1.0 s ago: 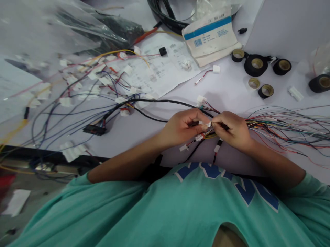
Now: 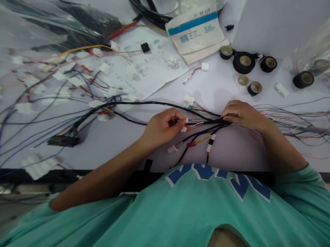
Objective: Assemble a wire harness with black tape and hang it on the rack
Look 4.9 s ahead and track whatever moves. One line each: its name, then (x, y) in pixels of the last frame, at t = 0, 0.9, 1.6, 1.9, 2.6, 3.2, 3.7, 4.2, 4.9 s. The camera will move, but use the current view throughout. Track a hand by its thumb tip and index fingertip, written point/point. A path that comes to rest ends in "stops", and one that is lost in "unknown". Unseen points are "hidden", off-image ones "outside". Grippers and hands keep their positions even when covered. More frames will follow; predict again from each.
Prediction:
small black tape roll: (255, 89) (255, 89) (255, 89) (255, 89) (255, 89) (255, 89) (254, 87) (244, 93) (231, 112)
left hand: (185, 121)/(184, 124) (219, 120)/(216, 119) (208, 120)/(212, 124) (210, 122)/(210, 126) (208, 119)/(206, 123) (214, 120)/(206, 123) (206, 117)/(200, 126) (203, 115)/(200, 123) (206, 126)/(193, 130)
right hand: (222, 118)/(220, 121) (231, 121)/(229, 121) (232, 121)/(234, 126) (230, 121)/(228, 124) (230, 122)/(227, 125) (256, 96)/(246, 95) (258, 94)/(252, 93) (247, 101)/(242, 100) (233, 114)/(233, 120)

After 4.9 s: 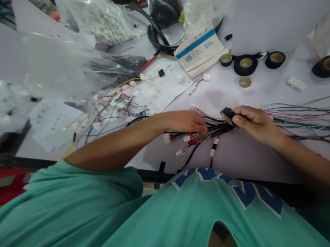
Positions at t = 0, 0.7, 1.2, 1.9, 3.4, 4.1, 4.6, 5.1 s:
multicolored wire harness with connectors: (230, 126) (225, 124) (225, 126) (228, 127) (227, 128) (224, 129) (226, 128) (232, 129)
small black tape roll: (228, 116) (212, 134) (211, 136) (208, 134) (221, 141) (211, 134) (219, 135) (228, 137)
left hand: (208, 131)/(195, 136) (207, 125)/(208, 127) (205, 129)/(206, 130) (210, 126)/(206, 128) (209, 132)/(212, 133) (212, 127)/(209, 130) (206, 127)/(206, 122) (215, 133)/(214, 136)
right hand: (231, 117)/(233, 124) (212, 140)/(214, 136) (209, 139)/(212, 139) (207, 133)/(209, 133) (220, 146)/(232, 141) (223, 147)/(221, 141) (201, 115)/(204, 112) (224, 142)/(236, 133)

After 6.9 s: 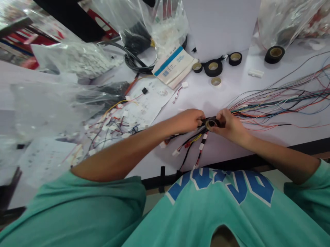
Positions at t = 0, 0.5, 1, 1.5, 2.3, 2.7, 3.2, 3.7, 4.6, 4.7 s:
multicolored wire harness with connectors: (216, 120) (213, 122) (215, 121) (213, 121) (215, 123) (214, 124) (215, 124) (223, 122) (216, 126) (216, 126)
small black tape roll: (211, 124) (198, 122) (205, 117) (213, 112) (205, 126) (204, 127) (205, 127) (208, 122) (216, 111) (218, 116)
left hand: (200, 122)/(203, 125) (205, 119)/(205, 120) (201, 120)/(203, 120) (204, 120)/(203, 123) (211, 120)/(207, 124) (210, 121)/(208, 123) (212, 124)/(208, 125) unknown
right hand: (209, 128)/(218, 120) (202, 147)/(202, 138) (200, 113)/(202, 109) (211, 116)/(216, 108) (217, 139)/(212, 137) (216, 125)/(213, 122) (216, 125)/(213, 123) (218, 123)/(215, 125) (216, 110)/(218, 104) (219, 116)/(223, 111)

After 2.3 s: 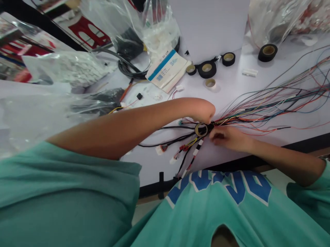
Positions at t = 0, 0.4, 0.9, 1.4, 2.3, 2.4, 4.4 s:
multicolored wire harness with connectors: (211, 126) (211, 126) (211, 126) (219, 123) (213, 128) (213, 127) (218, 131)
small black tape roll: (202, 129) (200, 130) (201, 130) (205, 124) (211, 113) (214, 118) hidden
right hand: (214, 141)/(209, 140) (212, 127)/(210, 123) (213, 126)/(210, 125) (215, 125)/(212, 126) (211, 112)/(213, 106) (215, 118)/(218, 112) (217, 161)/(210, 160)

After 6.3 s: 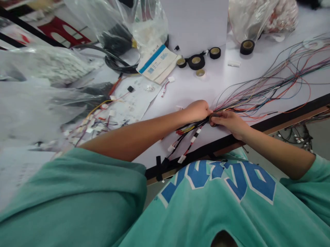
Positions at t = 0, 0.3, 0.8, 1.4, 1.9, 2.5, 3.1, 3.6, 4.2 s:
small black tape roll: (213, 121) (212, 123) (213, 108) (213, 93) (211, 101) (196, 117) (218, 95) (210, 92) (218, 77)
left hand: (211, 113)/(205, 119) (212, 111)/(207, 119) (210, 110)/(208, 114) (205, 112)/(202, 116) (203, 114)/(201, 117) (203, 117)/(202, 117) (209, 116)/(204, 117) (203, 113)/(204, 115) (208, 122)/(204, 109)
right hand: (210, 119)/(212, 124) (210, 116)/(211, 125) (204, 134)/(204, 138) (214, 97)/(210, 91) (211, 106)/(205, 95) (194, 122)/(187, 124) (221, 103)/(214, 92) (213, 99)/(206, 86) (218, 85)/(213, 68)

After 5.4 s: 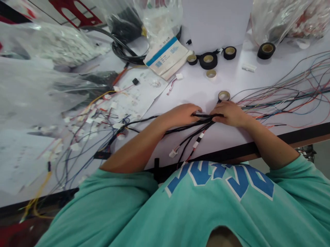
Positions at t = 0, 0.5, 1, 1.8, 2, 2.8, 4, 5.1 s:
multicolored wire harness with connectors: (211, 118) (213, 118) (214, 116) (214, 115) (215, 114) (212, 117) (212, 118) (215, 107)
left hand: (199, 118)/(202, 116) (193, 112)/(196, 113) (194, 115)/(195, 117) (193, 114)/(193, 116) (189, 108)/(189, 108) (204, 123)/(204, 120) (218, 120)/(208, 123) (213, 100)/(210, 100)
right hand: (212, 119)/(210, 117) (212, 117)/(209, 115) (213, 116)/(210, 117) (213, 114)/(213, 117) (213, 113)/(213, 116) (214, 114)/(207, 114) (210, 122)/(213, 120) (213, 94)/(208, 110)

